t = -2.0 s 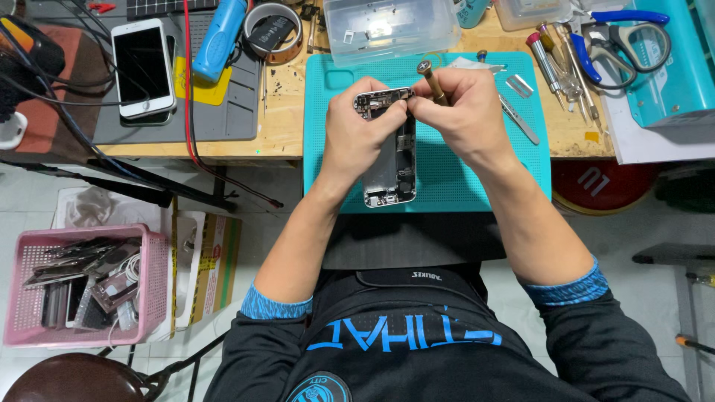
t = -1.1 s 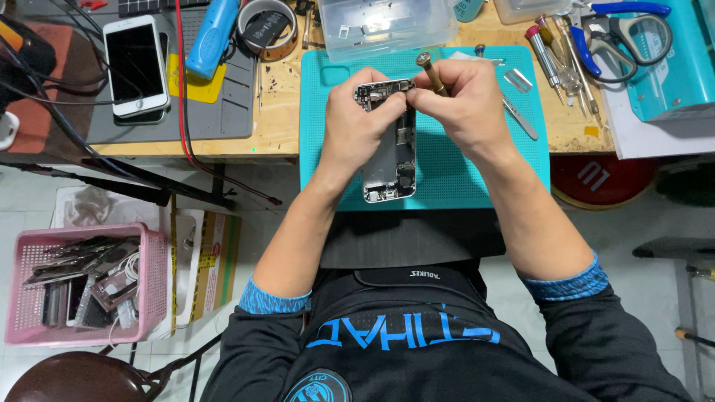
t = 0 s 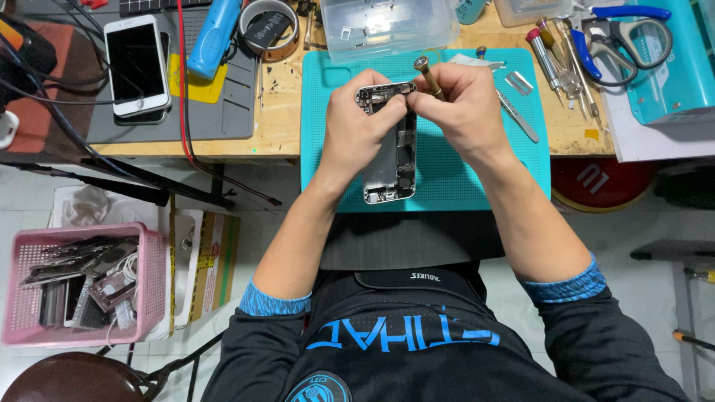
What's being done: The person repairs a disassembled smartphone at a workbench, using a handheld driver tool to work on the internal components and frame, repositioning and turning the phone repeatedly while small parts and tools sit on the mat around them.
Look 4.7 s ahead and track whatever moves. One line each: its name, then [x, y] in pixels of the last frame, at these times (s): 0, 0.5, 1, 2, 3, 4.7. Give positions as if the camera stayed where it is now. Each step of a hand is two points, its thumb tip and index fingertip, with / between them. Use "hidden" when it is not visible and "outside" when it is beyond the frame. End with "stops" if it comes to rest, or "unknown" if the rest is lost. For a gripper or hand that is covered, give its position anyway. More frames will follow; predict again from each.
opened smartphone chassis: [390, 144] [388, 144] [387, 142] [387, 105] [377, 100] [328, 92]
brass precision screwdriver: [432, 84] [433, 83] [430, 83] [451, 83] [451, 91] hidden
left hand: [403, 97]/[393, 101] [403, 97]/[392, 101] [396, 95]/[388, 99] [388, 98]/[397, 88] [376, 93]/[382, 85] [328, 81]/[325, 63]
right hand: [410, 98]/[415, 97] [411, 97]/[415, 95] [407, 95]/[407, 93] [433, 91]/[420, 92] [427, 108]/[418, 99] [352, 37]/[358, 27]

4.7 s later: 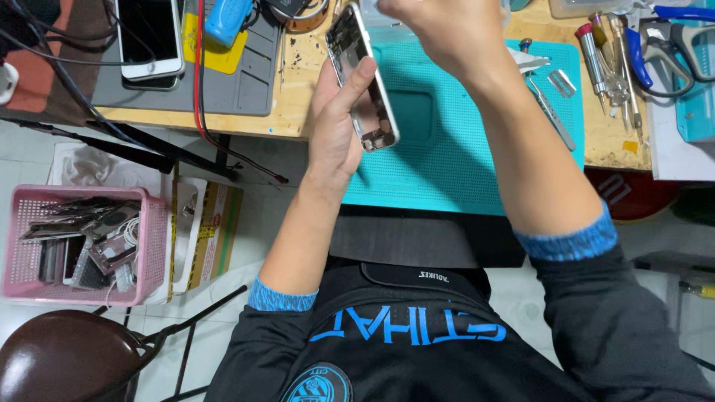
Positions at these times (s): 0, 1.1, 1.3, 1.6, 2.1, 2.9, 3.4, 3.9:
opened smartphone chassis: [363, 78] [430, 96] [427, 95] [426, 98] [402, 98] [409, 101] [409, 105] [415, 89]
brass precision screwdriver: hidden [508, 93] [506, 95] [506, 107] [472, 121] [481, 123] [475, 135] [488, 116]
left hand: [366, 66]/[363, 45] [449, 87]/[426, 57] [446, 87]/[422, 55] [446, 92]/[422, 61] [424, 85]/[395, 60] [424, 92]/[402, 63] [424, 92]/[402, 65] [411, 85]/[411, 67]
right hand: [397, 17]/[404, 6] [476, 82]/[485, 88] [465, 96]/[473, 92] [461, 103]/[470, 89] [439, 117]/[446, 114] [447, 112]/[451, 96] [445, 116]/[450, 111] [461, 110]/[457, 109]

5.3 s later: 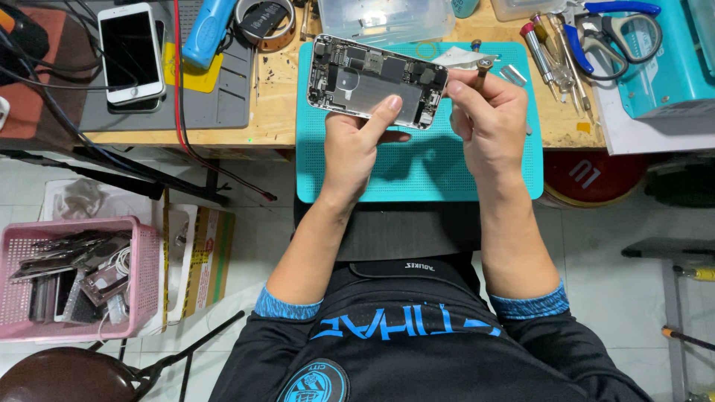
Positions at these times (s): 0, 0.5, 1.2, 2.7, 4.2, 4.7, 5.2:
opened smartphone chassis: [377, 82] [383, 85] [383, 87] [415, 94] [377, 110] [378, 111] [384, 110]
brass precision screwdriver: [480, 80] [481, 81] [481, 82] [515, 77] hidden hidden hidden
left hand: [394, 100]/[402, 92] [399, 107]/[407, 103] [401, 107]/[408, 104] [379, 129]/[373, 81] [352, 135]/[327, 89] [351, 134]/[321, 85] [342, 80]/[326, 57]
right hand: [454, 85]/[447, 81] [455, 87]/[454, 85] [450, 91]/[450, 88] [481, 82]/[479, 70] unknown

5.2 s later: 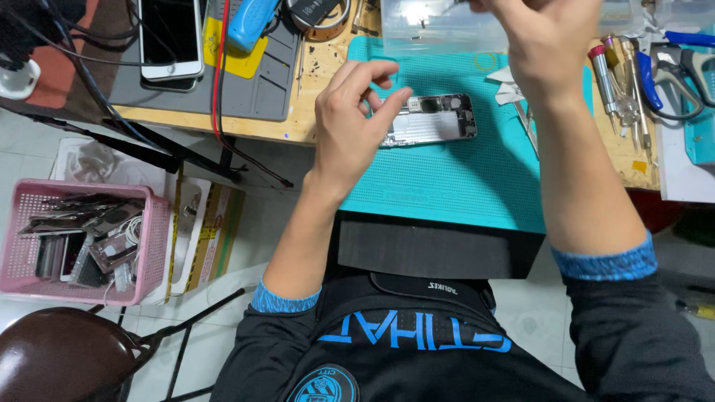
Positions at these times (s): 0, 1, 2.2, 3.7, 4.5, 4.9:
brass precision screwdriver: hidden [568, 70] [450, 98] [391, 108] [400, 105] [405, 101]
left hand: [409, 95]/[396, 68] [479, 112]/[474, 106] [397, 157]/[383, 78] [388, 150]/[383, 119] [388, 152]/[375, 127] [388, 152]/[374, 128]
right hand: outside [537, 86]/[578, 62] [433, 114]/[468, 53] [388, 123]/[378, 73] [385, 115]/[382, 72] [391, 109]/[393, 64]

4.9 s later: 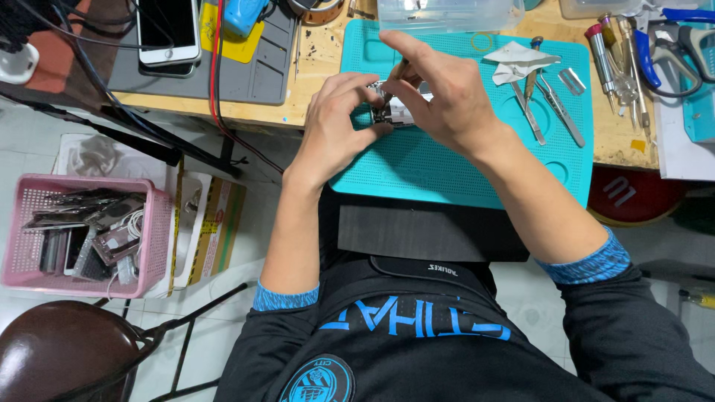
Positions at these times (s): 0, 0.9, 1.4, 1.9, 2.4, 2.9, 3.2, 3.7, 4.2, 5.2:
brass precision screwdriver: [400, 74] [448, 67] [451, 70] [451, 72] [448, 74] [440, 78] [437, 78] [406, 66] [397, 69] [390, 77]
left hand: [385, 131]/[371, 106] [394, 113]/[387, 107] [396, 112]/[393, 106] [396, 111]/[393, 106] [395, 112]/[392, 107] [394, 109]/[389, 106] [392, 118]/[384, 99] [377, 129]/[370, 88] [379, 129]/[370, 86] [381, 129]/[372, 107]
right hand: [386, 84]/[386, 34] [443, 73]/[471, 12] [445, 78]/[476, 14] [442, 80]/[470, 21] [441, 83]/[468, 25] [432, 82]/[456, 28] [429, 82]/[450, 28] [396, 80]/[398, 27] [388, 82]/[384, 34] [382, 87]/[378, 39]

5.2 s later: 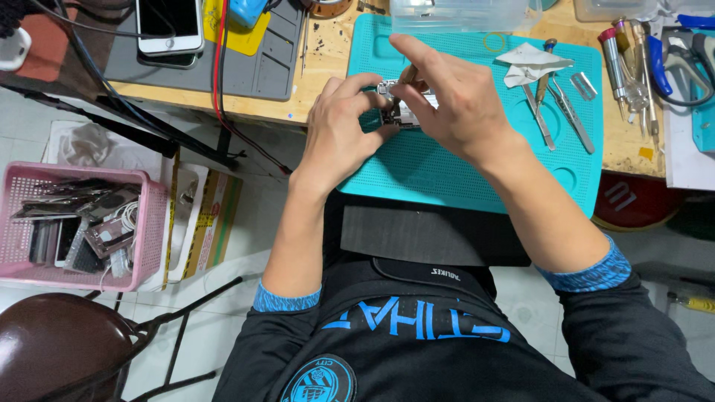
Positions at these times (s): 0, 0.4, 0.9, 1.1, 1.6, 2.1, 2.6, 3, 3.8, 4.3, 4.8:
opened smartphone chassis: [418, 105] [420, 106] [434, 104] [434, 104] [426, 107] [426, 107] [428, 106] [431, 103] stops
brass precision screwdriver: [407, 78] [411, 81] [409, 73] [418, 67] [429, 60] [428, 61] [423, 65] [401, 74] [407, 77] [407, 73] [409, 68]
left hand: [392, 130]/[384, 108] [393, 132]/[384, 111] [393, 129]/[386, 110] [395, 132]/[389, 110] [395, 132]/[389, 109] [395, 132]/[386, 105] [391, 131]/[385, 113] [384, 133]/[387, 115] [383, 135]/[385, 118] [393, 129]/[388, 78] [394, 130]/[388, 64]
right hand: [396, 88]/[398, 38] [394, 91]/[401, 37] [394, 98]/[404, 70] [402, 92]/[414, 67] [407, 84]/[419, 60] [408, 84]/[419, 60] [402, 88]/[415, 68] [395, 98]/[401, 42] [402, 87]/[397, 47] [407, 85]/[399, 48] [406, 79]/[402, 36]

